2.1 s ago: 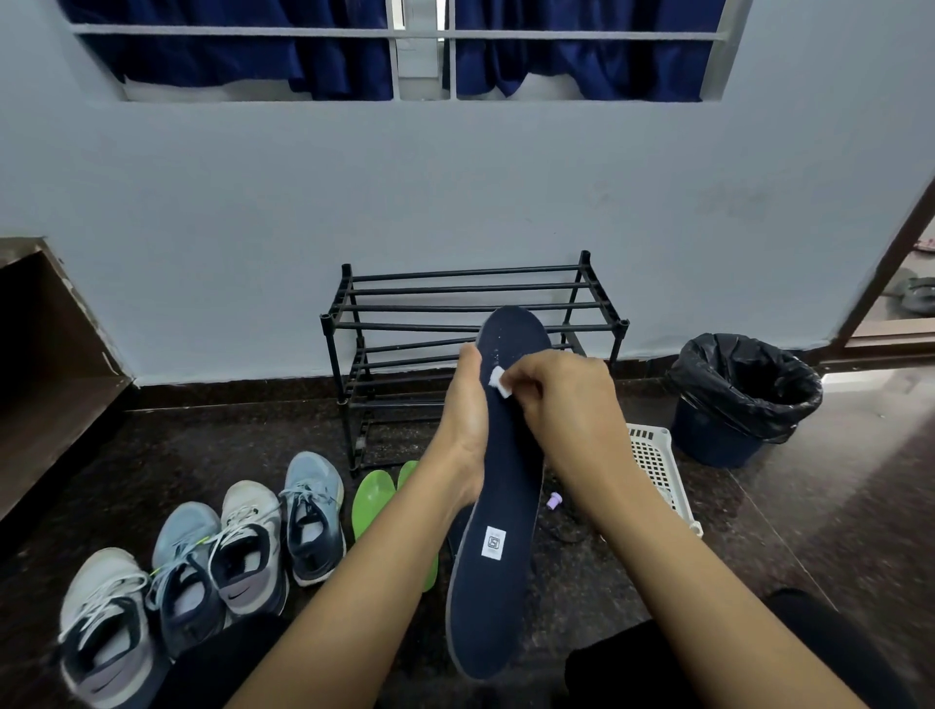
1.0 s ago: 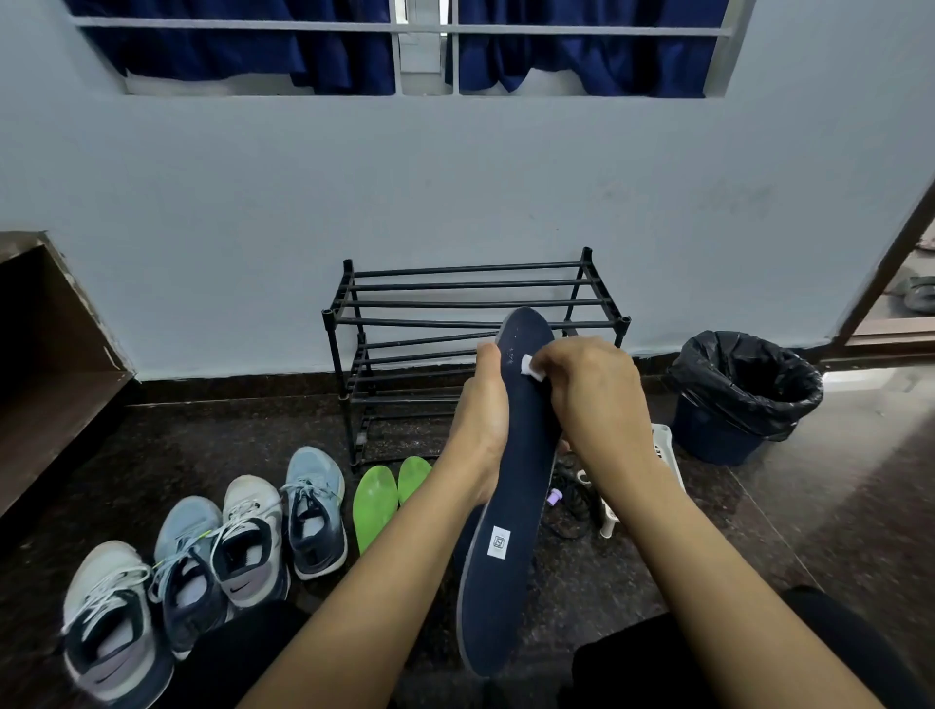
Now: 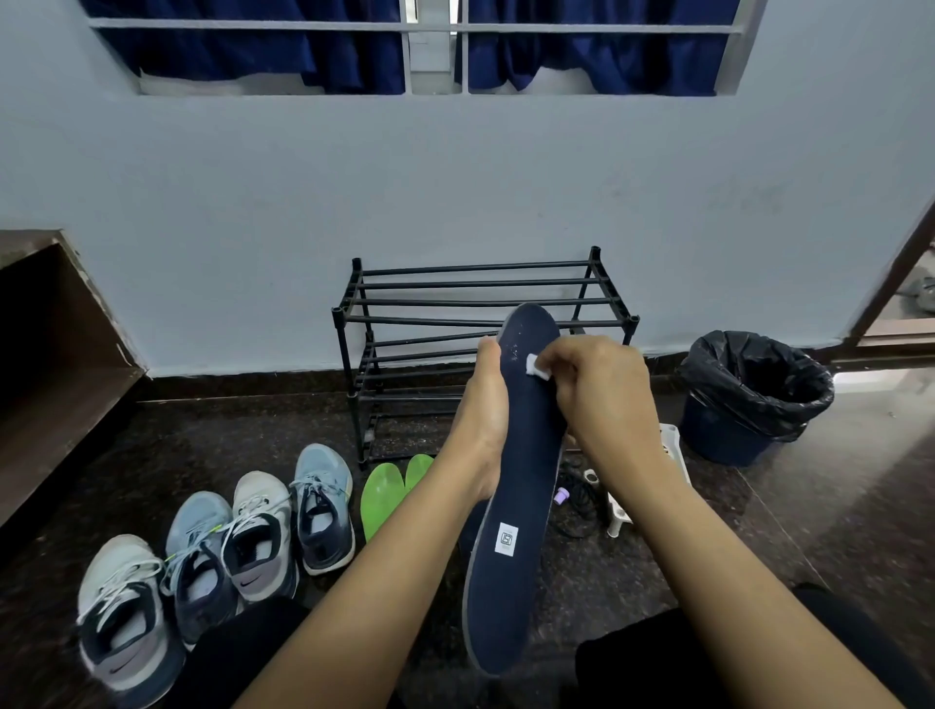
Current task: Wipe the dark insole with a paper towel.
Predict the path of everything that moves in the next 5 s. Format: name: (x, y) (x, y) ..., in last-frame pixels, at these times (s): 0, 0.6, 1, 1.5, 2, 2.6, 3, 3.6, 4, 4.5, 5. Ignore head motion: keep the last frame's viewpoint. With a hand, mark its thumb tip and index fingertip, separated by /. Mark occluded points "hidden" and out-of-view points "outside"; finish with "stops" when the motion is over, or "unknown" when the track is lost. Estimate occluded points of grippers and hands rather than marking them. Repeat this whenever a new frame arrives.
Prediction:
dark navy insole: (520, 488) (528, 497) (517, 489) (524, 479) (520, 484) (525, 491) (526, 493) (529, 489) (544, 509) (540, 511) (531, 500)
small white paper towel: (536, 365) (541, 362) (505, 401) (504, 391) (497, 390) (503, 384) (507, 383) (512, 384) (532, 364) (524, 366) (519, 372)
left hand: (498, 337)/(555, 375) (499, 342)/(566, 386) (485, 345)/(544, 375) (486, 336)/(546, 366) (485, 337)/(542, 367) (493, 344)/(550, 376) (498, 345)/(550, 377) (499, 347)/(555, 381) (524, 360)/(581, 399) (513, 354)/(569, 390) (502, 352)/(564, 387)
right hand: (564, 367)/(535, 366) (570, 366)/(541, 364) (529, 395)/(499, 400) (521, 387)/(498, 390) (512, 393)/(490, 389) (517, 391)/(498, 385) (521, 393)/(503, 385) (524, 392)/(508, 386) (546, 368)/(529, 365) (539, 374)/(522, 369) (535, 375)/(518, 371)

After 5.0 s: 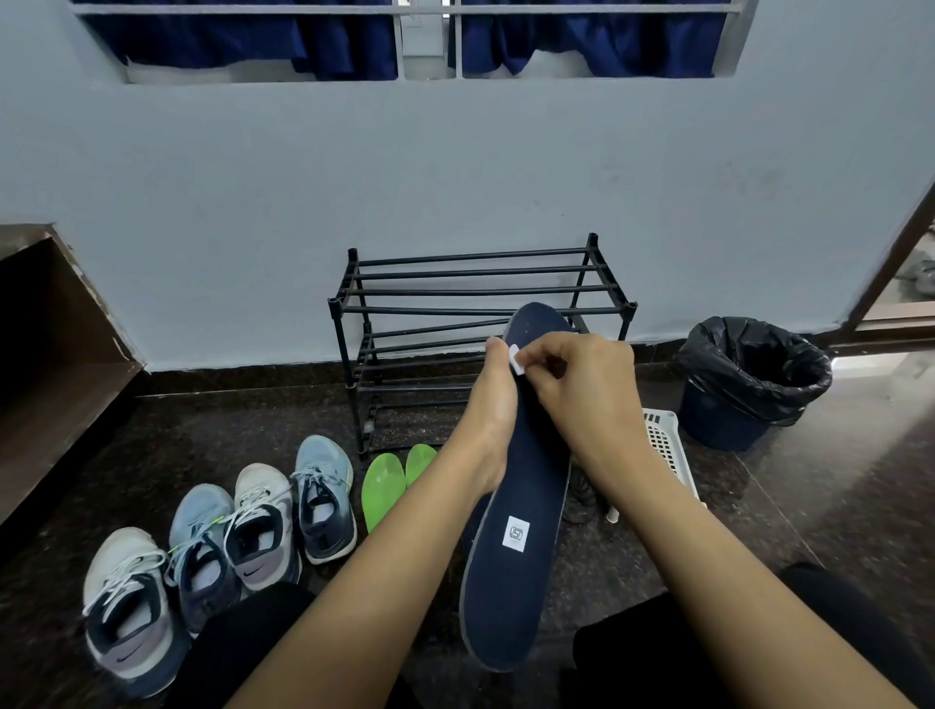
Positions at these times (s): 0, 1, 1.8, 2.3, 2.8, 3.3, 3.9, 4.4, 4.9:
dark navy insole: (529, 485) (523, 501) (532, 514) (533, 509) (534, 508) (527, 510) (527, 506) (543, 517) (547, 520)
small white paper towel: (516, 358) (502, 373) (524, 361) (528, 360) (522, 355) (517, 355) (511, 381) (547, 344) (544, 351)
left hand: (498, 339)/(561, 373) (502, 363)/(525, 384) (523, 359)/(552, 388) (520, 351)/(561, 380) (520, 352)/(553, 384) (516, 357)/(549, 386) (501, 354)/(542, 379) (541, 360)/(561, 395) (527, 364)/(561, 392)
right hand: (531, 362)/(514, 358) (518, 379)/(499, 374) (541, 360)/(522, 359) (548, 361)/(526, 360) (538, 358)/(520, 354) (533, 358)/(515, 357) (525, 386)/(507, 380) (559, 348)/(545, 346) (559, 352)/(542, 350)

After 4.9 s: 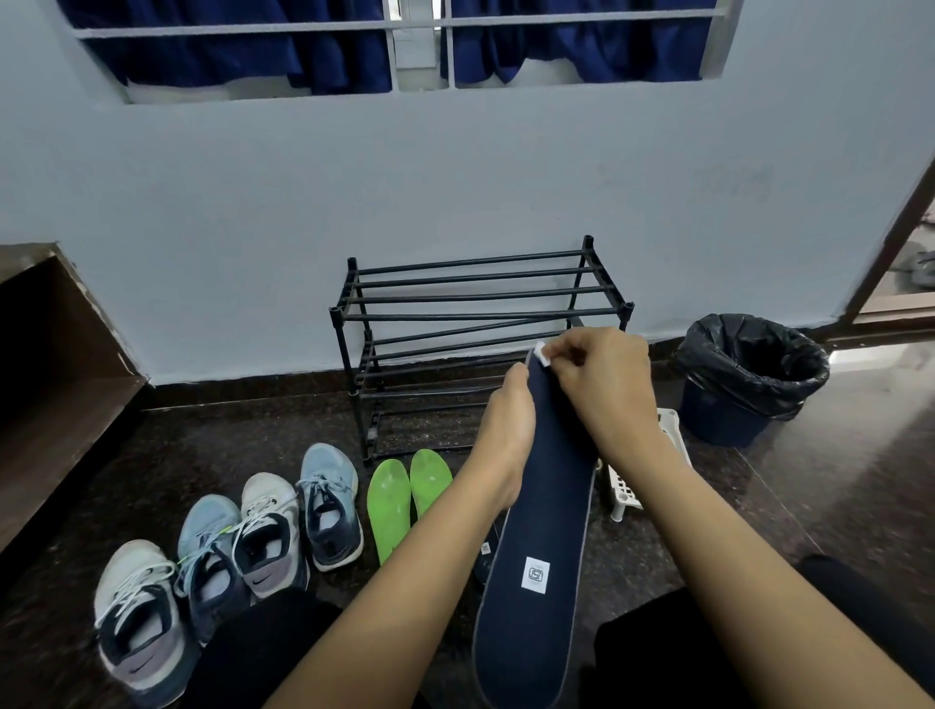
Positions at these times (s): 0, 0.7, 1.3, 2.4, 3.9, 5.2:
dark navy insole: (551, 517) (551, 529) (545, 545) (530, 544) (524, 512) (532, 528)
dark navy insole: (486, 541) (486, 541) (486, 541) (486, 541) (483, 499) (491, 467)
small white paper towel: (542, 352) (552, 367) (535, 417) (541, 532) (532, 516) (550, 467)
left hand: (526, 366)/(560, 392) (532, 374)/(546, 394) (504, 410)/(535, 427) (462, 476)/(492, 488) (488, 573)/(483, 581) (494, 516)/(498, 465)
right hand: (557, 353)/(540, 352) (573, 368)/(551, 366) (554, 413)/(535, 417) (536, 536)/(533, 529) (535, 516)/(534, 514) (547, 472)/(548, 468)

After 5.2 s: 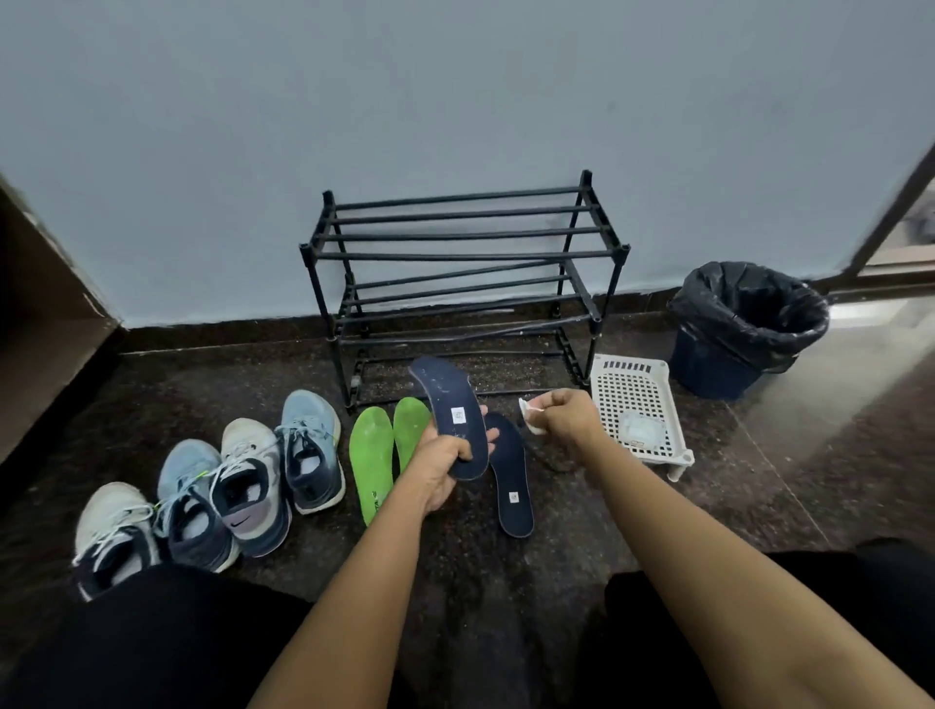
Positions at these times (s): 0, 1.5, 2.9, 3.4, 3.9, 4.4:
dark navy insole: (454, 414) (471, 237) (444, 267) (453, 270) (451, 269) (446, 256)
small white paper towel: (530, 415) (501, 309) (466, 349) (471, 363) (468, 363) (466, 350)
left hand: (470, 463)/(476, 413) (434, 223)/(504, 249) (423, 242)/(468, 252) (439, 251)/(486, 269) (435, 249)/(492, 269) (434, 246)/(497, 268)
right hand: (527, 421)/(528, 416) (510, 301)/(505, 299) (500, 361)/(459, 355) (489, 366)/(458, 355) (467, 366)/(447, 347) (465, 349)/(447, 340)

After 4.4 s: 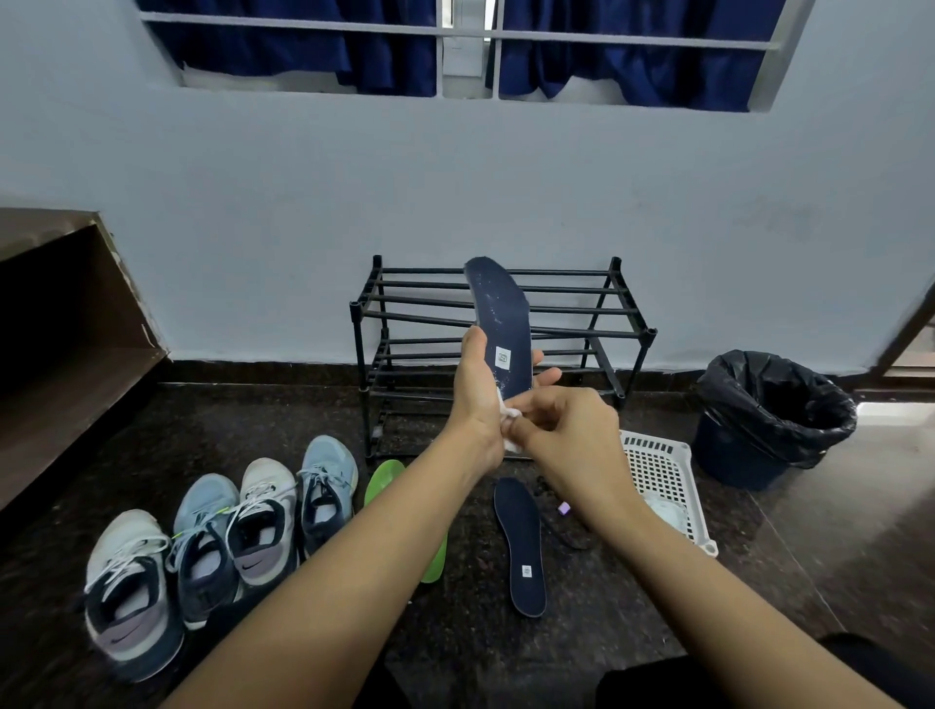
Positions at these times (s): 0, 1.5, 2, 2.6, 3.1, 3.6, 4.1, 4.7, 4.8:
dark navy insole: (504, 339) (500, 332) (476, 320) (469, 319) (485, 328) (493, 335) (491, 333) (489, 334) (505, 338)
small white paper towel: (508, 421) (500, 405) (480, 401) (477, 397) (479, 390) (486, 390) (485, 397) (488, 398) (500, 387)
left hand: (485, 324)/(539, 348) (476, 318)/(531, 341) (458, 308)/(508, 327) (451, 309)/(502, 321) (466, 318)/(516, 336) (474, 321)/(526, 345) (472, 321)/(526, 347) (467, 322)/(524, 340) (480, 327)/(543, 354)
right hand: (507, 420)/(492, 410) (504, 413)/(488, 402) (493, 412)/(475, 397) (493, 401)/(473, 393) (492, 401)/(475, 388) (501, 398)/(481, 386) (498, 409)/(478, 396) (502, 403)/(484, 395) (516, 394)/(496, 386)

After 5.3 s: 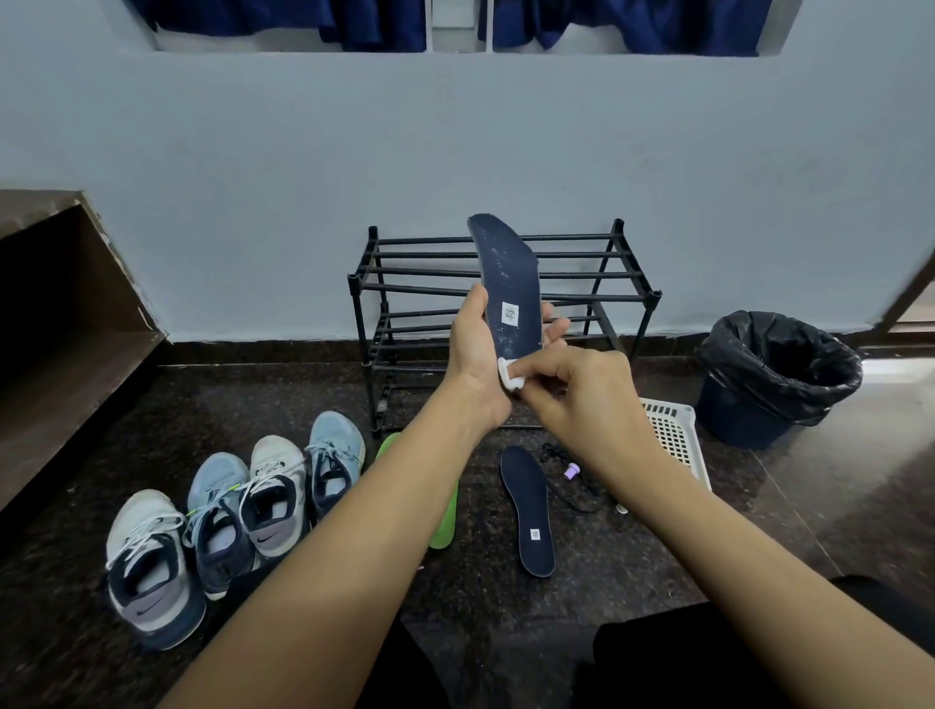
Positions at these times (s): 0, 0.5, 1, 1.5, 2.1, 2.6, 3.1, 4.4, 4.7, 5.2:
dark navy insole: (511, 298) (509, 295) (516, 299) (528, 307) (525, 309) (523, 307) (518, 302) (524, 289) (542, 299) (497, 265)
small white paper towel: (510, 374) (514, 373) (517, 378) (524, 362) (519, 361) (518, 357) (515, 365) (518, 370) (527, 353) (514, 358)
left hand: (488, 283)/(548, 305) (490, 285)/(541, 300) (494, 292)/(546, 305) (502, 288)/(560, 315) (496, 291)/(565, 320) (489, 300)/(567, 325) (483, 291)/(558, 314) (485, 285)/(559, 299) (503, 295)/(591, 316) (467, 267)/(533, 277)
right hand: (521, 377)/(504, 368) (525, 376)/(509, 370) (529, 383)/(510, 373) (543, 374)/(520, 364) (539, 371)/(515, 364) (538, 369)/(514, 366) (533, 381)/(513, 383) (534, 379)/(515, 366) (546, 364)/(523, 354) (546, 348)/(526, 337)

